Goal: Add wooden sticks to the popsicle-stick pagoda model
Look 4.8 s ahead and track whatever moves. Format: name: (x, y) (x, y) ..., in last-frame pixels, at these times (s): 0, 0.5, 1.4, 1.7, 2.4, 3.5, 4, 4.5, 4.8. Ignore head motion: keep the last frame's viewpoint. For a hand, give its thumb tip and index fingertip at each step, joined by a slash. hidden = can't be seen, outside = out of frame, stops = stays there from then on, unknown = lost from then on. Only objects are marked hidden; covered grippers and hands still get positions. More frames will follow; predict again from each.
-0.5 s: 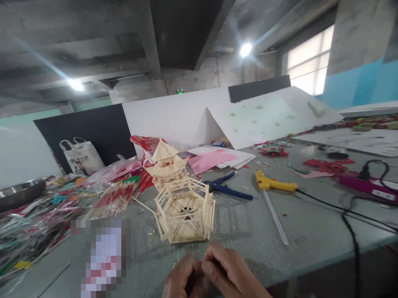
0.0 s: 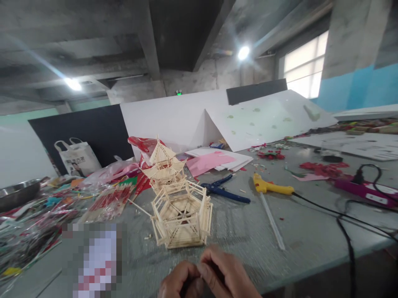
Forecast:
hexagonal wooden stick base with railing: (182, 217) (182, 217) (182, 217) (182, 217) (184, 218) (198, 227) stops
short wooden stick piece: hidden hidden (144, 240) (145, 232) hidden (139, 264) (167, 260) (193, 218) hidden
right hand: (201, 265)/(205, 276) (200, 268)/(205, 280) (226, 225)/(224, 220) (218, 226)/(215, 221) (211, 212)/(208, 220) (265, 173)/(269, 174) unknown

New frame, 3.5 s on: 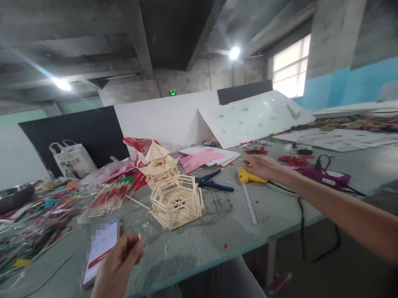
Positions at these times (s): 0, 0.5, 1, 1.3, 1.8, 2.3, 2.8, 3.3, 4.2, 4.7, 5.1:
short wooden stick piece: (139, 238) (162, 234) (183, 202) hidden hidden hidden (188, 218) (182, 219) (186, 215) stops
left hand: (146, 239)/(142, 242) (165, 234)/(166, 237) (178, 202)/(181, 206) (190, 205)/(194, 211) (155, 223)/(155, 226) (185, 200)/(187, 202) (183, 216)/(185, 222) (180, 221)/(181, 214) (185, 212)/(184, 211) stops

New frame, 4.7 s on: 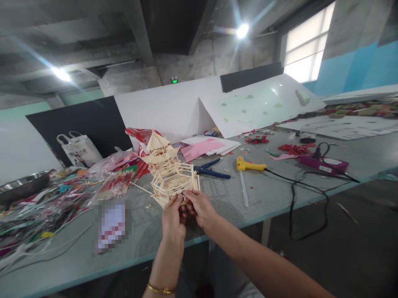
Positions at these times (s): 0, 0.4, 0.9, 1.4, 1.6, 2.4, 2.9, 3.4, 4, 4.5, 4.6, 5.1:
left hand: (183, 195)/(182, 195) (182, 194)/(181, 194) (182, 194)/(181, 195) (182, 194)/(180, 193) (181, 200)/(180, 200) (152, 169)/(150, 168) (156, 168)/(154, 169) unknown
right hand: (182, 191)/(186, 197) (181, 192)/(185, 199) (183, 194)/(187, 200) (191, 198)/(189, 198) (195, 164)/(192, 165) (178, 162)/(177, 163) (176, 162)/(174, 165) (172, 145)/(169, 149) (173, 147)/(171, 149) (173, 153)/(172, 155) (174, 154)/(173, 156) (174, 156)/(173, 159)

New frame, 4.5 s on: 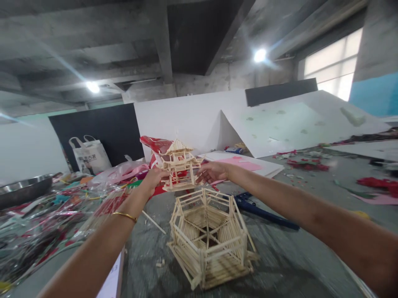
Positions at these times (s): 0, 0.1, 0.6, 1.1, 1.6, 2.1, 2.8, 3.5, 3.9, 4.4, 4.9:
left hand: (174, 174)/(171, 174) (174, 176)/(171, 177) (173, 178)/(170, 181) (172, 184)/(171, 185) (172, 189)/(171, 190) (172, 187)/(170, 190) (157, 202)/(156, 204) outside outside outside (153, 274)/(150, 269)
right hand: (198, 173)/(197, 176) (199, 175)/(197, 179) (198, 179)/(197, 183) (199, 181)/(198, 185) (199, 187)/(198, 192) (198, 188)/(197, 192) (206, 185)/(205, 188) (239, 190)/(243, 195) (251, 223)/(250, 227) outside outside

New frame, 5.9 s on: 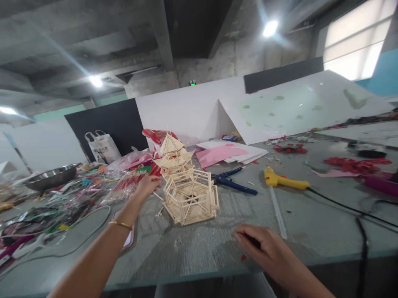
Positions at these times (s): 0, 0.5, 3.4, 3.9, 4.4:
left hand: (160, 182)/(161, 181) (153, 188)/(153, 185) unknown
right hand: (236, 235)/(237, 248) (237, 235)/(239, 249) (236, 147)/(237, 145) unknown

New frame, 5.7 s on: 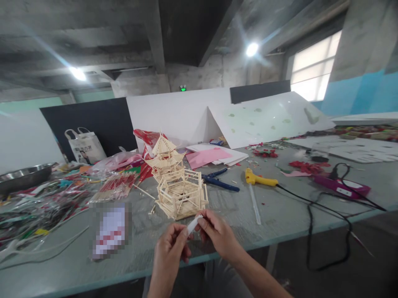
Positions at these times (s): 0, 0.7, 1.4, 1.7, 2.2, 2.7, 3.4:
blue-handled cutting pliers: (216, 180) (216, 180) (218, 181) (219, 179) (239, 165) (240, 217) (244, 227)
small white glue tube: (192, 225) (194, 225) (196, 229) (195, 228) (186, 222) (187, 211) (193, 209)
left hand: (188, 228)/(189, 234) (196, 233)/(198, 240) (194, 236)/(196, 239) (195, 234)/(196, 239) (189, 228)/(189, 234) (189, 218)/(188, 221) (193, 221)/(188, 218)
right hand: (198, 217)/(198, 225) (198, 222)/(193, 225) (221, 190)/(216, 180) (218, 183)/(219, 177) (232, 164)/(235, 172) (250, 237)/(242, 230) (242, 240)/(234, 235)

